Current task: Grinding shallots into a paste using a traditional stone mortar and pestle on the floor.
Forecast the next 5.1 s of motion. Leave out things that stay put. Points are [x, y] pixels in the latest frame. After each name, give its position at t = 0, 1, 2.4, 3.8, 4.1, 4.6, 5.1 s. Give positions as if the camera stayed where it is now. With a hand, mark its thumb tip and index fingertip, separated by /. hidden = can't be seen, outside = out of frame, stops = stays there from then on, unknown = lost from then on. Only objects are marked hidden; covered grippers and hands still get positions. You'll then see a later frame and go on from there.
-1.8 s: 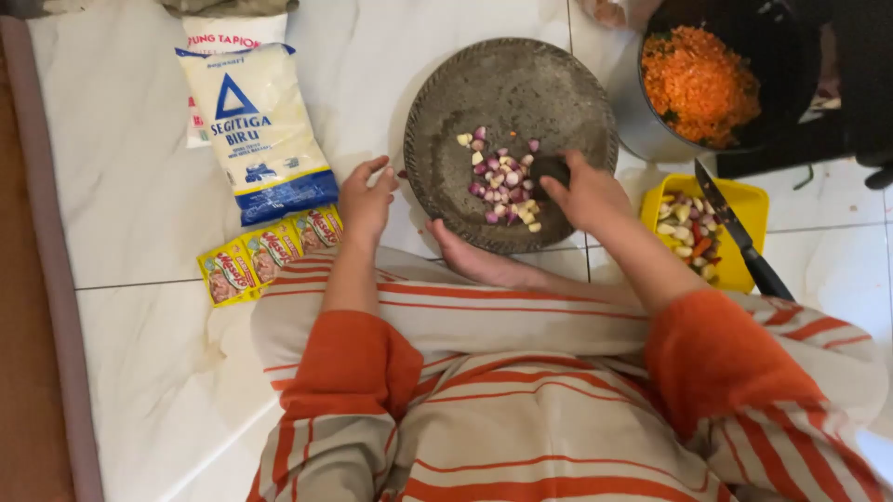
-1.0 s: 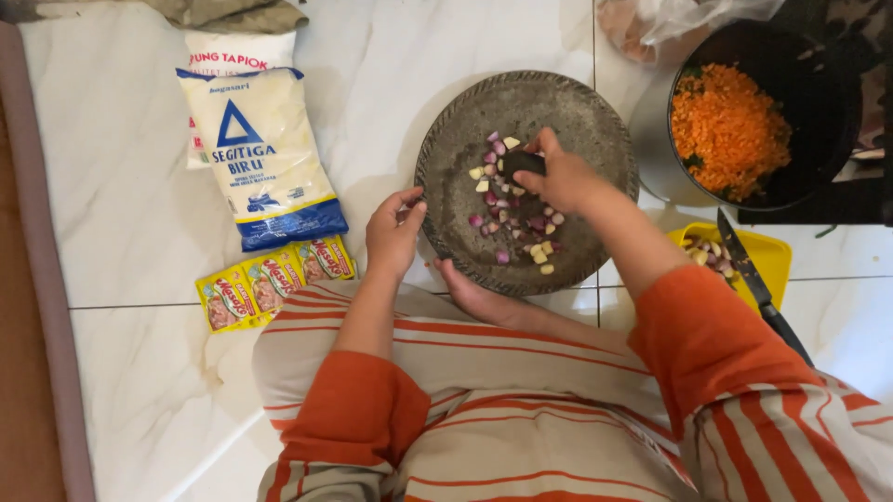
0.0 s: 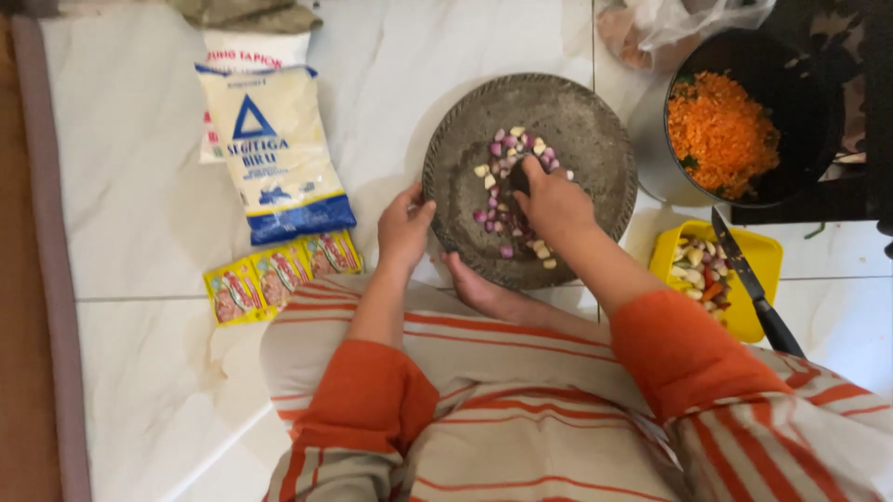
dark stone pestle: [523, 179] [548, 187] [517, 184] [497, 145] [497, 147] [505, 159] [521, 134]
left hand: [434, 204]/[420, 188] [423, 195]/[414, 180] [427, 202]/[416, 186] [455, 217]/[411, 182] stops
right hand: [520, 195]/[533, 174] [552, 184]/[551, 172] [517, 211]/[518, 176] [497, 178]/[502, 137] [501, 152]/[503, 130] [510, 155]/[509, 145] [523, 136]/[527, 117]

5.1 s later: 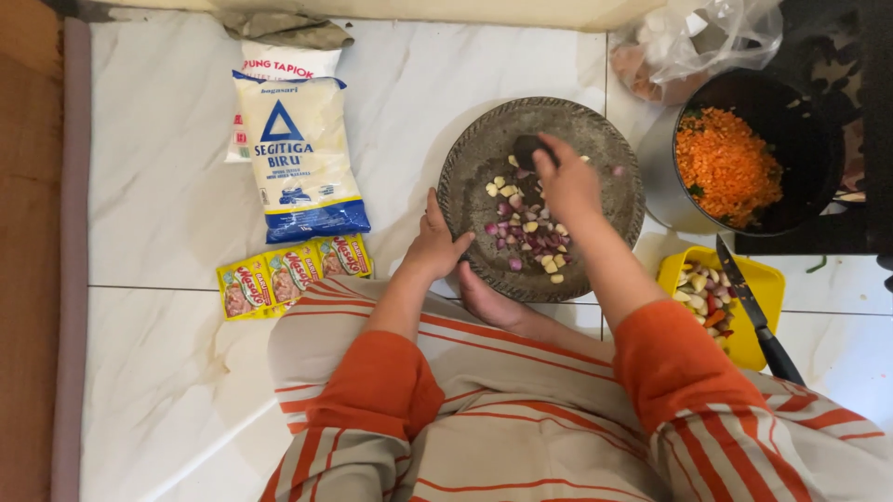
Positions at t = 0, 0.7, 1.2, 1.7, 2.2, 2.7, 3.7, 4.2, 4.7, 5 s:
dark stone pestle: [534, 155] [543, 132] [543, 175] [551, 218] hidden hidden [572, 210] [587, 233] [591, 255] [575, 195]
clear plastic bag with brown contents: [684, 47] [684, 47] [684, 47] [684, 47] [681, 50] [654, 59] [623, 59] stops
left hand: [465, 230]/[428, 193] [466, 229]/[428, 192] [464, 229]/[426, 192] [574, 149]/[582, 130] [646, 101]/[642, 104] [616, 97]/[617, 86] [458, 181]/[458, 129] [370, 196]/[362, 151] [249, 34]/[237, 3] [312, 99]/[301, 72]
right hand: [536, 157]/[541, 139] [547, 144]/[557, 111] [544, 183]/[545, 162] [539, 248]/[544, 213] [526, 267]/[542, 261] [548, 266]/[560, 262] [571, 232]/[579, 195] [591, 256]/[596, 223] [592, 254]/[591, 230] [578, 219]/[585, 184]

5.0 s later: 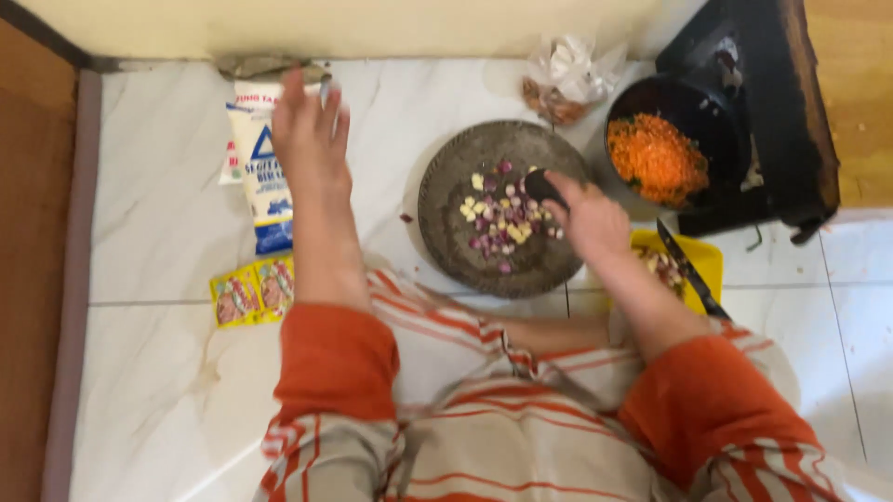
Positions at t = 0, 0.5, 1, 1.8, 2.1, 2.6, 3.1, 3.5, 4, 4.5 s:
dark stone pestle: [546, 188] [533, 168] [521, 197] [498, 200] [494, 214] [499, 193] [487, 199] [487, 209] [494, 204] [503, 191]
left hand: [311, 102]/[300, 81] [309, 104]/[307, 87] [320, 106]/[320, 84] [322, 106]/[323, 82] [324, 105]/[326, 81] stops
right hand: [549, 209]/[553, 178] [534, 196]/[537, 166] [524, 210]/[529, 181] [502, 218]/[504, 186] [498, 225]/[497, 197] [505, 210]/[507, 181] [493, 219]/[495, 186] [489, 223]/[490, 195] [500, 218]/[499, 189] [505, 214]/[510, 178]

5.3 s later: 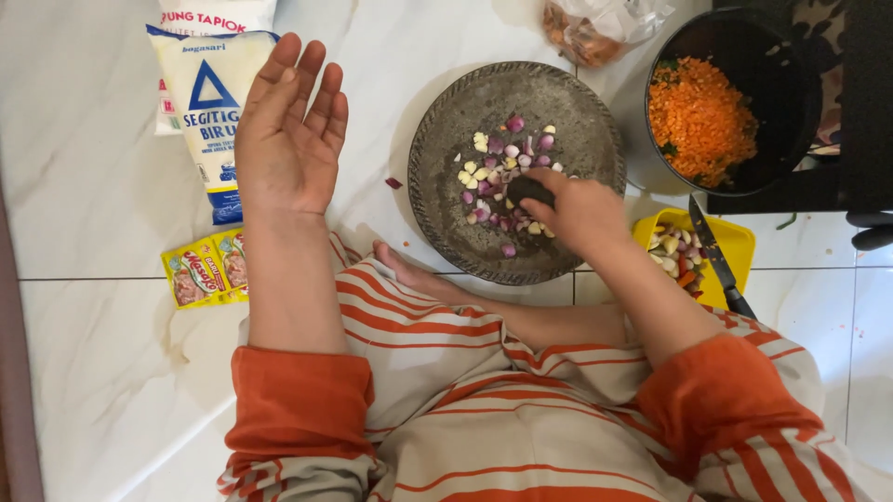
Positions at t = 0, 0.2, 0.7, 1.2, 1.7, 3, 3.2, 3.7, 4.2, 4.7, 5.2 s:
dark stone pestle: [530, 194] [529, 188] [518, 203] [522, 187] [503, 201] [519, 202] [505, 225] [498, 223] [506, 215] [517, 223] [526, 169]
right hand: [530, 208]/[534, 173] [528, 211]/[529, 170] [522, 219]/[521, 181] [522, 200]/[528, 158] [511, 217]/[511, 174] [521, 221]/[517, 184] [508, 242]/[506, 207] [500, 243]/[496, 207] [520, 238]/[492, 211] [536, 236]/[503, 218] [529, 180]/[538, 152]

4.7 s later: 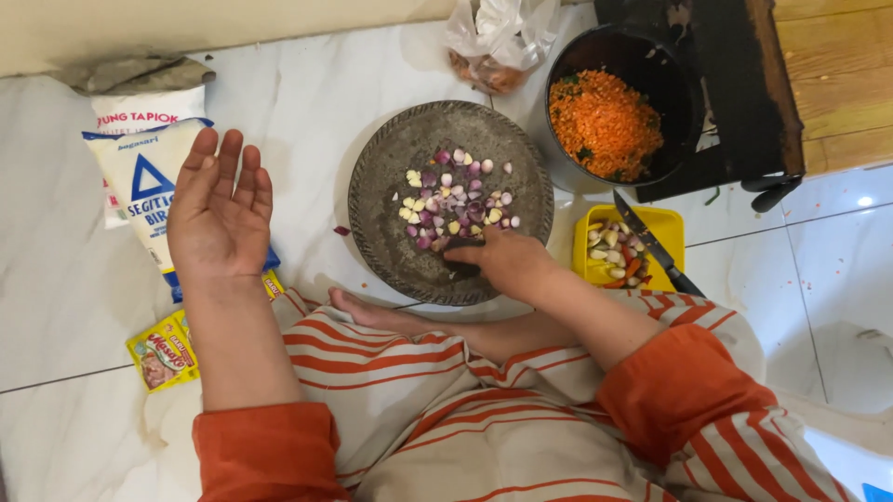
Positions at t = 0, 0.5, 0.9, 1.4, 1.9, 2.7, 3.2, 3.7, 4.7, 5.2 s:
dark stone pestle: [465, 257] [460, 206] [444, 231] [442, 235] [440, 239] [462, 222] [480, 234] [477, 241] [463, 229] [467, 229]
right hand: [484, 266]/[451, 254] [464, 217]/[468, 189] [448, 243]/[450, 219] [454, 259]/[428, 224] [445, 255]/[436, 222] [464, 230]/[462, 202] [482, 243]/[480, 216] [482, 250]/[477, 226] [467, 242]/[462, 212] [472, 240]/[468, 210]

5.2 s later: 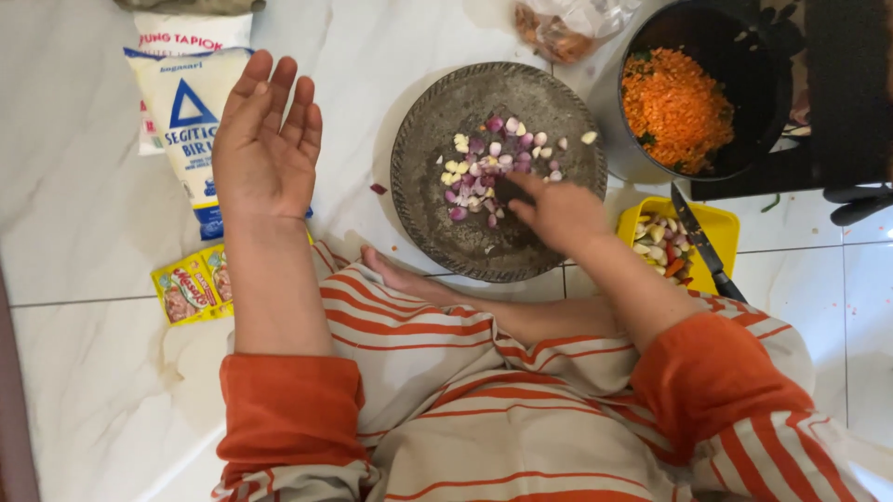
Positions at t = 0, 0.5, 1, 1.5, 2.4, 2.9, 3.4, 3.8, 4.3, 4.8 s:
dark stone pestle: [513, 194] [503, 197] [533, 165] [535, 177] [546, 184] [551, 165] [543, 175] [579, 130] [567, 124] [534, 132]
right hand: [518, 206]/[517, 174] [505, 213]/[504, 180] [536, 182]/[539, 146] [542, 196]/[537, 160] [552, 204]/[547, 164] [556, 187]/[557, 148] [550, 193]/[548, 158] [576, 149]/[587, 110] [569, 143]/[578, 106] [538, 158]/[543, 114]

